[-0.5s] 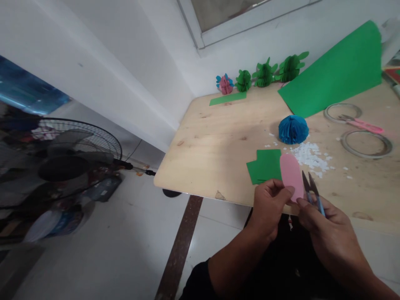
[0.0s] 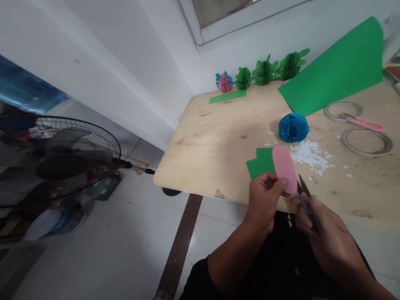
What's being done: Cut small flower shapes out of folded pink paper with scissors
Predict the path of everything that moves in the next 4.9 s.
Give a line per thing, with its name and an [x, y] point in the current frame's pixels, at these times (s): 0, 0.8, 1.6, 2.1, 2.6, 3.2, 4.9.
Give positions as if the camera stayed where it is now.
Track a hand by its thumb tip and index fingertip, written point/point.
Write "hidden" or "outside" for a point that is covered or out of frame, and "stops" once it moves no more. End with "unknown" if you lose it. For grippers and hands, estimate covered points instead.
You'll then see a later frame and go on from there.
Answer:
pink paper piece: [284, 170] [289, 171] [289, 172] [289, 172] [283, 170] [290, 180] [288, 180]
blue-handled thread snips: [308, 203] [307, 203] [308, 202] [307, 201] [315, 192] [318, 186] hidden
right hand: [306, 194]/[311, 225] [307, 195]/[297, 208] [307, 196]/[300, 212] [309, 196]/[304, 216] [306, 198]/[299, 203] [300, 199]/[302, 195] unknown

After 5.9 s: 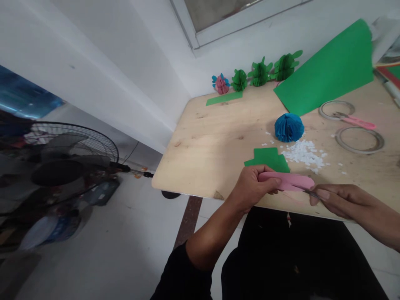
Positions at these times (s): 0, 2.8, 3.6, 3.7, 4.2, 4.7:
pink paper piece: [287, 181] [292, 179] [282, 175] [277, 170] [277, 165] [281, 167]
blue-handled thread snips: [312, 193] hidden [312, 170] [315, 181] [301, 196] [302, 196]
left hand: [286, 182]/[280, 182] [290, 181]/[283, 186] [284, 172]/[278, 177] [278, 168]/[272, 173] [278, 166]/[271, 169] [283, 166]/[276, 170]

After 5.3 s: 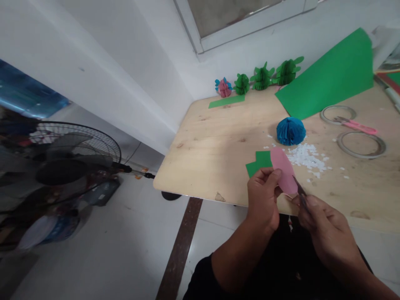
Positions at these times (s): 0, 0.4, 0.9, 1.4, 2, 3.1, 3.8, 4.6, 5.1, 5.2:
blue-handled thread snips: [304, 197] [303, 194] [307, 196] [316, 201] [308, 205] [306, 200] [305, 201] [304, 202] stops
left hand: [286, 170]/[277, 173] [287, 170]/[279, 174] [289, 174]/[283, 177] [283, 169]/[279, 174] [291, 169]/[287, 171] [292, 170]/[287, 171] [290, 170]/[285, 173] [285, 175]/[281, 177] stops
right hand: [304, 196]/[313, 222] [305, 197]/[295, 207] [308, 198]/[303, 211] [319, 199]/[328, 227] [311, 201]/[325, 233] [309, 201]/[324, 229] [307, 202]/[321, 228] [305, 204]/[311, 225] [306, 202]/[323, 231] [307, 200]/[324, 231]

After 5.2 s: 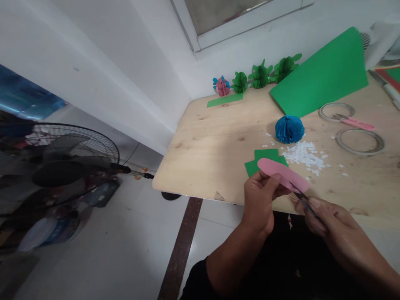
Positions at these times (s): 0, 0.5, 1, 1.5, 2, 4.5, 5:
pink paper piece: [283, 175] [283, 175] [283, 175] [277, 171] [287, 179] [291, 198] [287, 182]
blue-handled thread snips: [305, 202] [302, 199] [303, 200] [299, 202] [321, 182] [308, 191] [305, 182]
left hand: [285, 173]/[282, 177] [286, 173]/[282, 178] [286, 173]/[282, 177] [281, 170]/[276, 174] [290, 175]/[285, 179] [294, 188]/[284, 190] [290, 178]/[281, 184]
right hand: [305, 198]/[323, 228] [305, 198]/[318, 226] [302, 199]/[314, 223] [302, 205]/[317, 230] [306, 191]/[303, 190] [295, 204]/[290, 199] [295, 190]/[292, 192]

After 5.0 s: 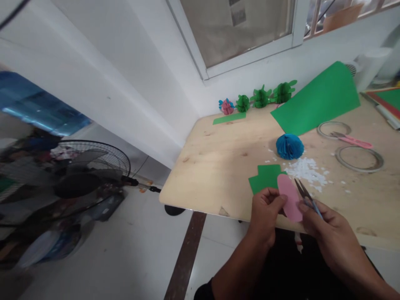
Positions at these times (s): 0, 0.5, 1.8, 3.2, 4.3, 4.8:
pink paper piece: [290, 197] [289, 200] [292, 211] [293, 210] [292, 205] [292, 201]
blue-handled thread snips: [308, 197] [310, 204] [303, 211] [303, 209] [303, 203] [303, 198]
left hand: [292, 194]/[284, 200] [292, 195]/[284, 200] [300, 207]/[288, 210] [304, 206]/[289, 208] [302, 201]/[288, 203] [301, 195]/[289, 196]
right hand: [298, 205]/[296, 208] [312, 207]/[313, 224] [304, 214]/[297, 223] [304, 212]/[296, 222] [302, 206]/[302, 219] [303, 201]/[304, 213]

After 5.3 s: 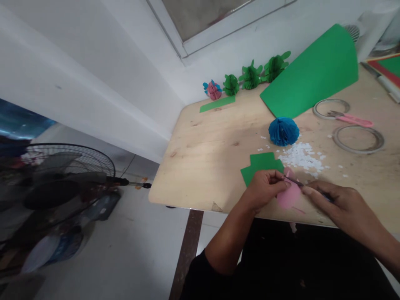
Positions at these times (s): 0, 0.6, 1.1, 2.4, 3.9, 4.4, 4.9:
pink paper piece: [289, 194] [295, 200] [298, 203] [296, 198] [293, 208] [294, 205] [296, 193]
blue-handled thread snips: [302, 186] [318, 183] [321, 182] [314, 199] [322, 186] [316, 187] [330, 183]
left hand: [300, 184]/[287, 186] [307, 190]/[292, 192] [309, 196]/[294, 199] [305, 192]/[296, 196] [313, 214]/[290, 208] [315, 214]/[289, 209] [301, 206]/[292, 198]
right hand: [302, 190]/[302, 197] [309, 189]/[306, 194] [306, 192]/[307, 191] [316, 199]/[323, 226] [309, 197]/[307, 195] [298, 195]/[302, 197] [306, 188]/[323, 205]

